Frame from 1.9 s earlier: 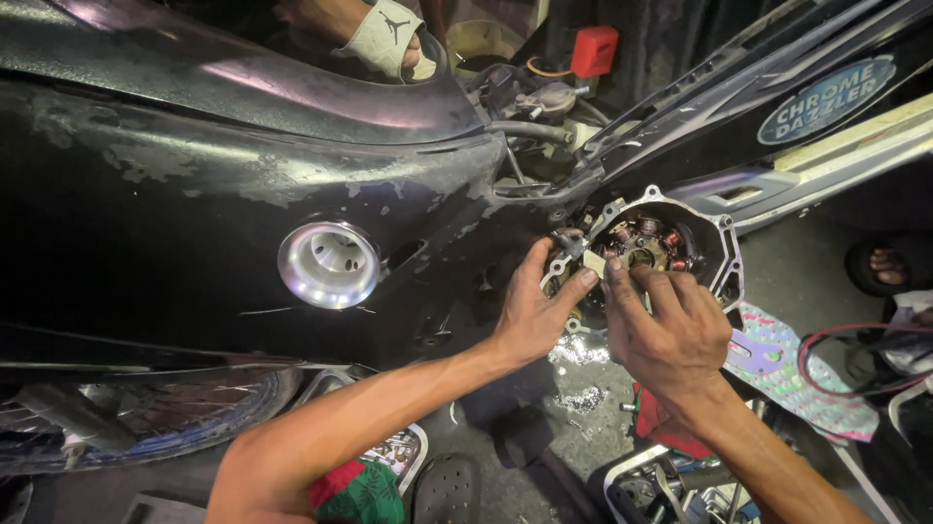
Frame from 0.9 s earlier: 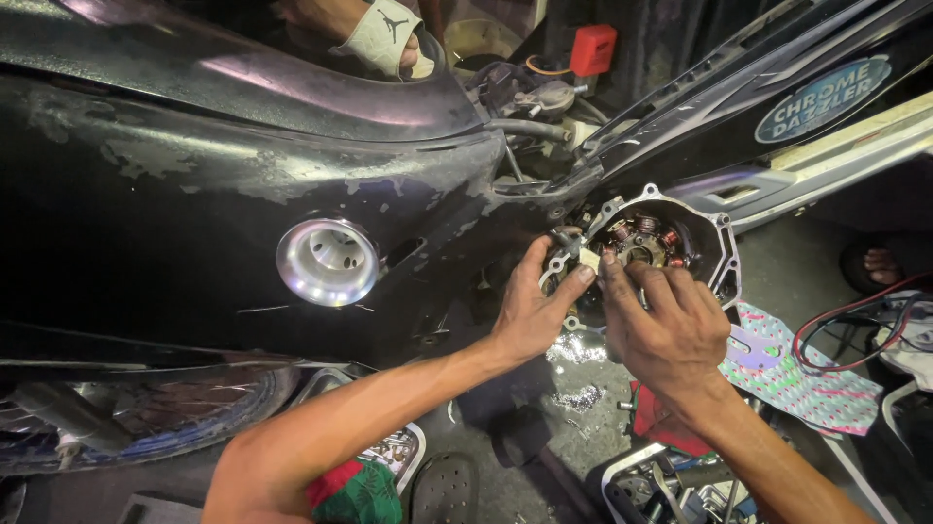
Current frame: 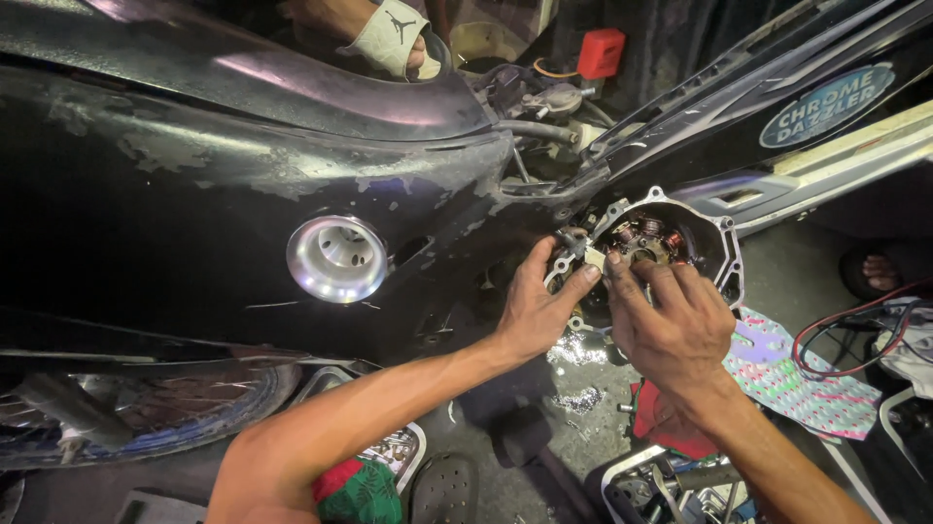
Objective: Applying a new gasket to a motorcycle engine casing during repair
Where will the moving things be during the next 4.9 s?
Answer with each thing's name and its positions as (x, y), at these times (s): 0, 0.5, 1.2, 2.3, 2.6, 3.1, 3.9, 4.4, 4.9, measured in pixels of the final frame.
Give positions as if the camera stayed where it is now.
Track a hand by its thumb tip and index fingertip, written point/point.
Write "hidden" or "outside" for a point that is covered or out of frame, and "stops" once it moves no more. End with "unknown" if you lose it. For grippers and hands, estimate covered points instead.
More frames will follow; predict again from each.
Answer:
flat silver knife with slotted handle: (685, 301) (680, 301) (675, 299) (678, 297) (686, 295) (681, 296) (688, 274) stops
left hand: (594, 270)/(583, 247) (586, 270)/(571, 250) (594, 270)/(576, 250) (596, 261)/(591, 243) (609, 263)/(593, 242) (609, 261)/(594, 247) (621, 262)/(597, 244) (619, 256)/(596, 249) (626, 253)/(601, 247)
right hand: (630, 288)/(612, 267) (628, 279)/(614, 265) (618, 276)/(607, 266) (621, 277)/(614, 260) (627, 275)/(618, 258) (628, 276)/(618, 254) (627, 264)/(614, 253) (630, 262)/(618, 248) (632, 260)/(625, 248)

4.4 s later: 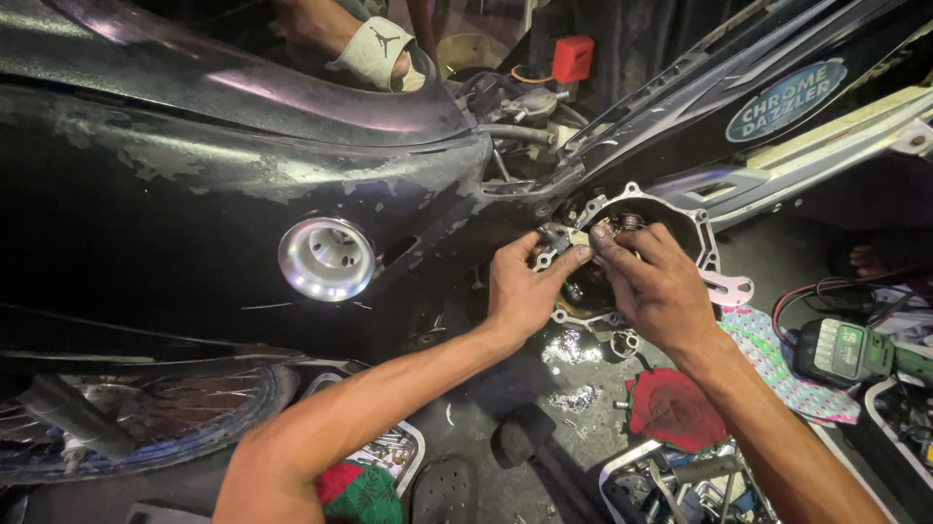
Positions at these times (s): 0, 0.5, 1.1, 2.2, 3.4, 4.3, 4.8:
flat silver knife with slotted handle: (660, 266) (663, 269) (660, 269) (640, 282) (642, 289) (646, 282) (647, 279)
left hand: (594, 249)/(574, 244) (600, 246)/(578, 242) (593, 250)/(574, 242) (568, 251)/(559, 247) (557, 256)/(551, 252) (586, 236)/(577, 247) (580, 249)/(571, 246)
right hand: (606, 254)/(593, 242) (607, 252)/(600, 242) (605, 262)/(591, 247) (590, 261)/(585, 252) (594, 270)/(586, 243) (599, 257)/(595, 250) (593, 260)/(593, 256)

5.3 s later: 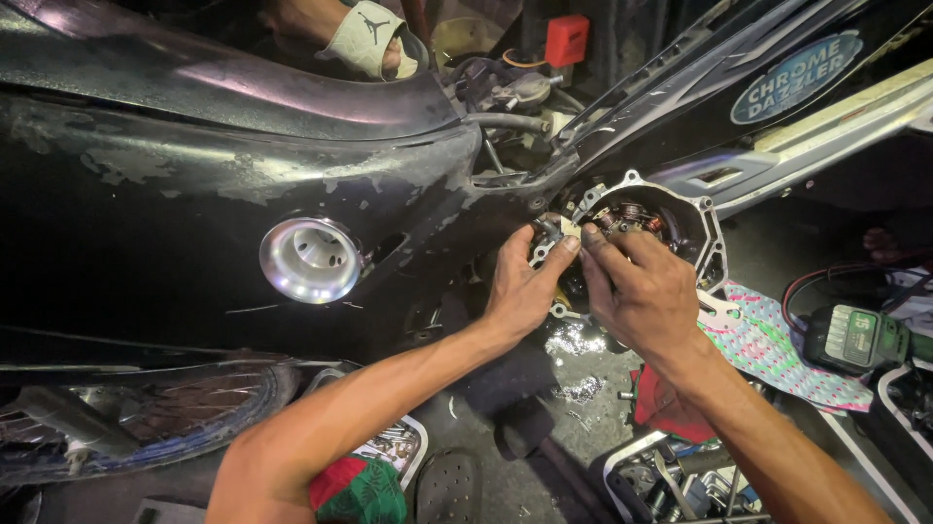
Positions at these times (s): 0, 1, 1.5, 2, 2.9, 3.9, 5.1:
flat silver knife with slotted handle: (649, 274) (649, 273) (652, 270) (651, 271) (658, 266) (661, 264) (673, 248)
left hand: (578, 242)/(571, 238) (579, 245)/(568, 239) (577, 237)/(568, 239) (592, 232)/(573, 244) (589, 238)/(569, 241) (591, 228)/(573, 238) (596, 225)/(545, 230)
right hand: (593, 249)/(589, 243) (593, 250)/(592, 246) (596, 244)/(593, 237) (598, 241)/(596, 242) (596, 251)/(600, 251) (603, 241)/(600, 232) (611, 232)/(610, 230)

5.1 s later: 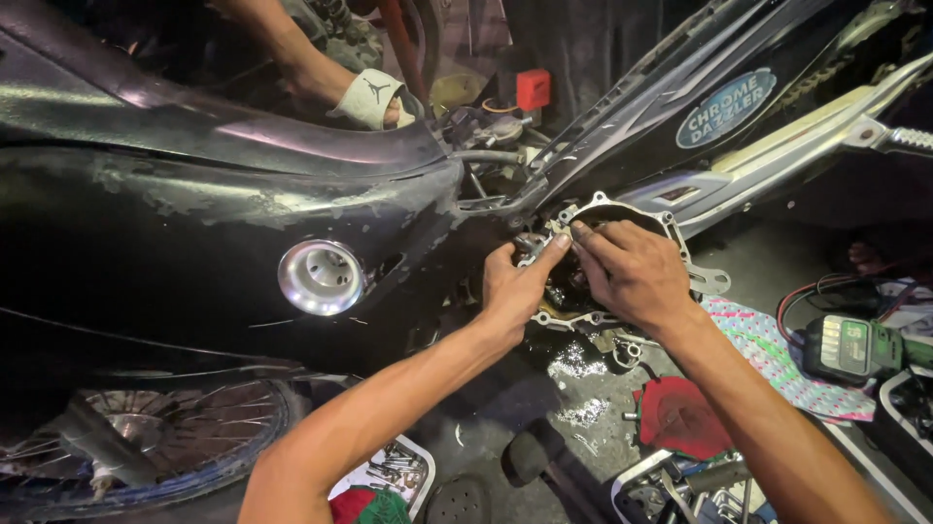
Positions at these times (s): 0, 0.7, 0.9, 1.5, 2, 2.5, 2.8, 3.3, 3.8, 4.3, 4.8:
flat silver knife with slotted handle: (637, 255) (637, 261) (635, 265) (641, 235) (646, 244) (653, 244) (650, 244) (647, 247) (646, 251) stops
left hand: (568, 237)/(528, 248) (570, 234)/(548, 247) (566, 235)/(545, 248) (572, 279)/(518, 249) (574, 267)/(546, 219) (574, 235)/(553, 217) (576, 236)/(558, 220) (570, 234)/(559, 229) (562, 233)/(554, 231) (554, 234)/(543, 227) (559, 241)/(548, 227)

